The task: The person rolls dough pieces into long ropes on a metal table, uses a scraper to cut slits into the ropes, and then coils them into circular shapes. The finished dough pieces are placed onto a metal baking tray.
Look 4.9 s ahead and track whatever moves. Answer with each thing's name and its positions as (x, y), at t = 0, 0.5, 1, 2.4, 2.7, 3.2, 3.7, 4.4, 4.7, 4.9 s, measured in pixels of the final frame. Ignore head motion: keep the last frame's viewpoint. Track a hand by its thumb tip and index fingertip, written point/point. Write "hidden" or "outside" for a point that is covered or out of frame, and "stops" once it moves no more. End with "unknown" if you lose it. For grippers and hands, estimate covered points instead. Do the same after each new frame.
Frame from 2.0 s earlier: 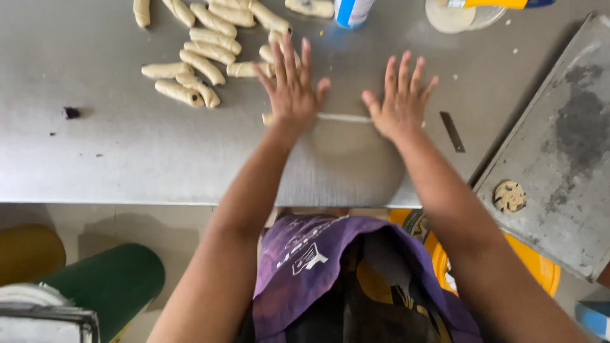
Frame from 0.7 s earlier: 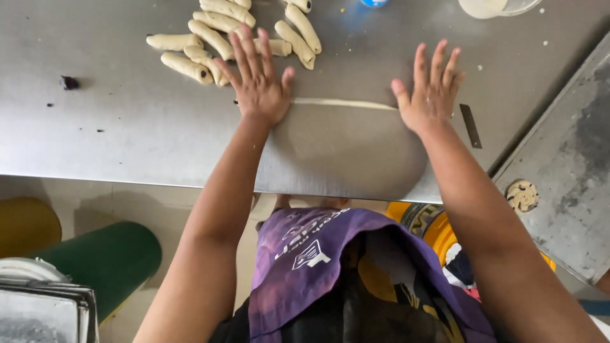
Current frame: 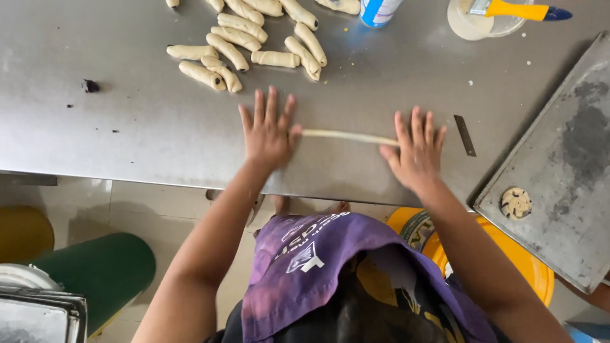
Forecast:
filled dough piece: (345, 135) (348, 118) (347, 127) (345, 140) (344, 148) (348, 147) (353, 149) (350, 149) (345, 148) (342, 148)
flat metal scraper blade: (464, 135) (464, 135) (464, 135) (464, 135) (464, 135) (464, 135) (449, 144) (344, 164) (308, 152) (293, 144)
left hand: (302, 124)/(294, 94) (345, 115)/(342, 82) (350, 118)/(336, 86) (299, 135)/(289, 104) (295, 113)/(289, 82) (270, 119)/(243, 132) (272, 133)/(280, 126) (280, 148)/(282, 129) (274, 145)/(277, 127) (270, 145)/(271, 124)
right hand: (381, 145)/(401, 111) (342, 111)/(372, 77) (347, 117)/(375, 84) (399, 160)/(417, 122) (418, 141)/(438, 110) (460, 136)/(470, 140) (445, 147)/(455, 142) (342, 168)/(343, 151) (312, 160)/(306, 140) (299, 151)/(289, 136)

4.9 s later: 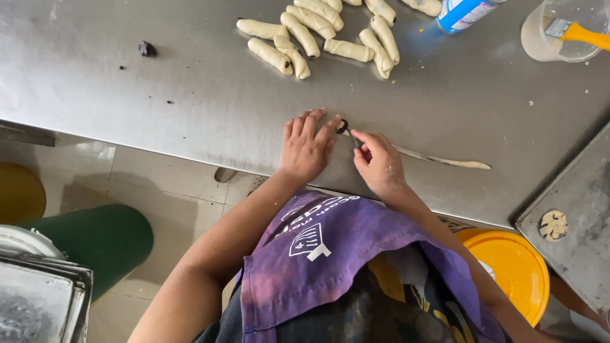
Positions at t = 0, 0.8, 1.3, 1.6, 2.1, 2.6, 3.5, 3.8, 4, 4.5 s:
flat metal scraper blade: (356, 142) (367, 142) (389, 147) (404, 155) (436, 163) (455, 168) (501, 183) (514, 175) (517, 148) (523, 139)
left hand: (332, 139)/(339, 118) (332, 141)/(337, 121) (333, 140)/(339, 121) (332, 140)/(339, 121) (334, 139)/(341, 121) (335, 139)/(342, 122) (335, 139)/(341, 123) (336, 138)/(341, 121) (352, 144)/(351, 121) (350, 150)/(349, 130)
right hand: (357, 149)/(353, 133) (374, 152)/(364, 141) (396, 160)/(387, 149) (410, 164)/(402, 153) (436, 171)/(429, 160) (459, 177)/(453, 165) (490, 180)/(491, 168) (506, 177)/(514, 163) (513, 155)/(523, 137) (436, 110)/(440, 86)

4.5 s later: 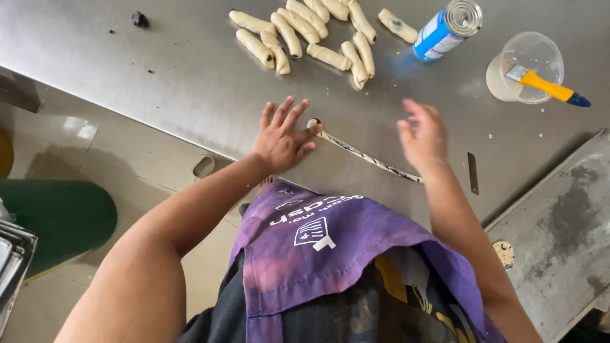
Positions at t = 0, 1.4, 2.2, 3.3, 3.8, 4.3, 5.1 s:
filled dough piece: (364, 157) (471, 172) (547, 225) outside outside outside outside
left hand: (317, 146)/(320, 129) (463, 174)/(471, 155) (532, 221)/(538, 208) outside outside outside outside
right hand: (403, 126)/(408, 103) (472, 177)/(488, 159) (548, 233)/(561, 216) (605, 261)/outside outside outside outside

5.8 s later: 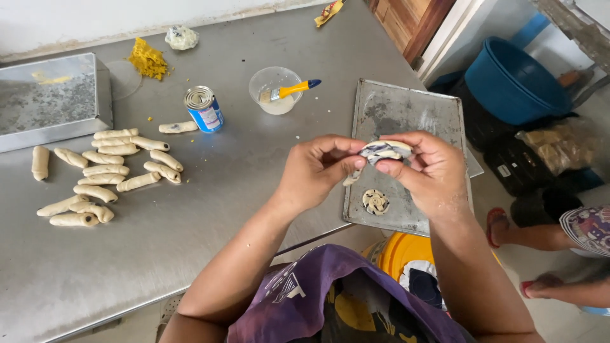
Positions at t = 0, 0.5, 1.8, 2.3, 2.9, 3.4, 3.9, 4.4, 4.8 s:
filled dough piece: (385, 152) (390, 162) (436, 181) (412, 218) (400, 195) (395, 190) (388, 199) (386, 194) (386, 194)
filled dough piece: (138, 182) (138, 182) (138, 182) (138, 182) (138, 182) (138, 182) (138, 182) (138, 182) (142, 195)
flat metal baking tray: (408, 154) (408, 154) (408, 154) (408, 154) (400, 150) (401, 143) (399, 146) (392, 147) (392, 147)
left hand: (368, 164)/(366, 147) (384, 172)/(386, 139) (416, 179)/(424, 163) (411, 210)/(412, 205) (413, 233)/(403, 199) (395, 224)/(397, 193) (367, 213)/(360, 176) (205, 182)/(197, 170) (160, 201)/(157, 190)
right hand: (376, 167)/(385, 135) (380, 177)/(383, 145) (429, 185)/(440, 173) (433, 227)/(448, 220) (437, 236)/(444, 234) (425, 226)/(452, 213) (367, 208)/(383, 185) (357, 208)/(368, 191) (299, 219)/(304, 201)

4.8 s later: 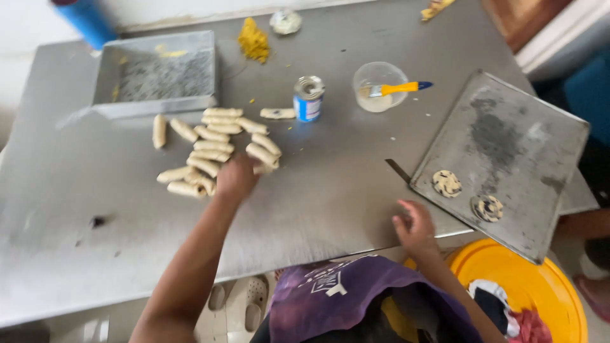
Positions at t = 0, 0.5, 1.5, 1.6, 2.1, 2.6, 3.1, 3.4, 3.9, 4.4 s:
filled dough piece: (250, 169) (321, 155) (310, 212) (309, 213) (307, 169) (314, 173) (310, 194) (308, 194) (303, 180) (303, 213)
left hand: (260, 175)/(257, 164) (347, 136)/(334, 111) (289, 216)/(296, 212) (289, 217)/(300, 211) (306, 165)/(304, 141) (310, 165)/(295, 142) (306, 199)/(290, 172) (292, 192)/(274, 167) (279, 164)/(259, 143) (296, 227)/(279, 200)
right hand: (395, 216)/(402, 200) (386, 216)/(390, 201) (332, 216)/(328, 209) (330, 221)/(327, 210) (303, 160)/(321, 135) (316, 167)/(337, 139) (326, 208)/(339, 172) (332, 200)/(335, 168) (330, 166)/(339, 140) (297, 237)/(303, 200)

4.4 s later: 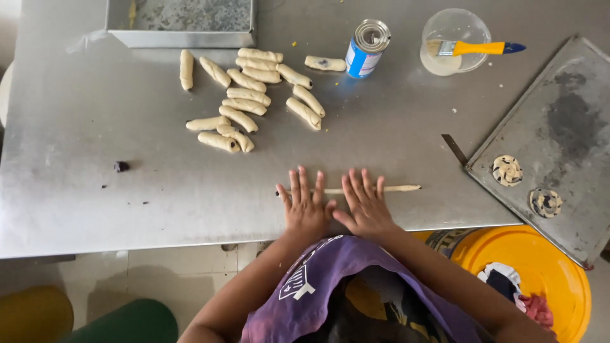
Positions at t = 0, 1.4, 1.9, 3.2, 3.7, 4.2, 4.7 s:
filled dough piece: (348, 191) (361, 171) (359, 200) (350, 185) (357, 187) (356, 188) (351, 191)
flat metal scraper blade: (454, 150) (454, 150) (454, 150) (448, 154) (439, 148) (446, 155) (394, 180)
left hand: (335, 202)/(320, 171) (355, 171)/(329, 139) (332, 224)/(314, 188) (268, 183)/(261, 187) (288, 192)/(288, 187) (287, 207)/(292, 193) (292, 209)/(294, 192)
right hand: (335, 212)/(346, 174) (375, 161)/(396, 130) (397, 229)/(407, 186) (443, 147)/(448, 146) (439, 151)/(447, 148) (434, 152)/(443, 148) (392, 174)/(391, 170)

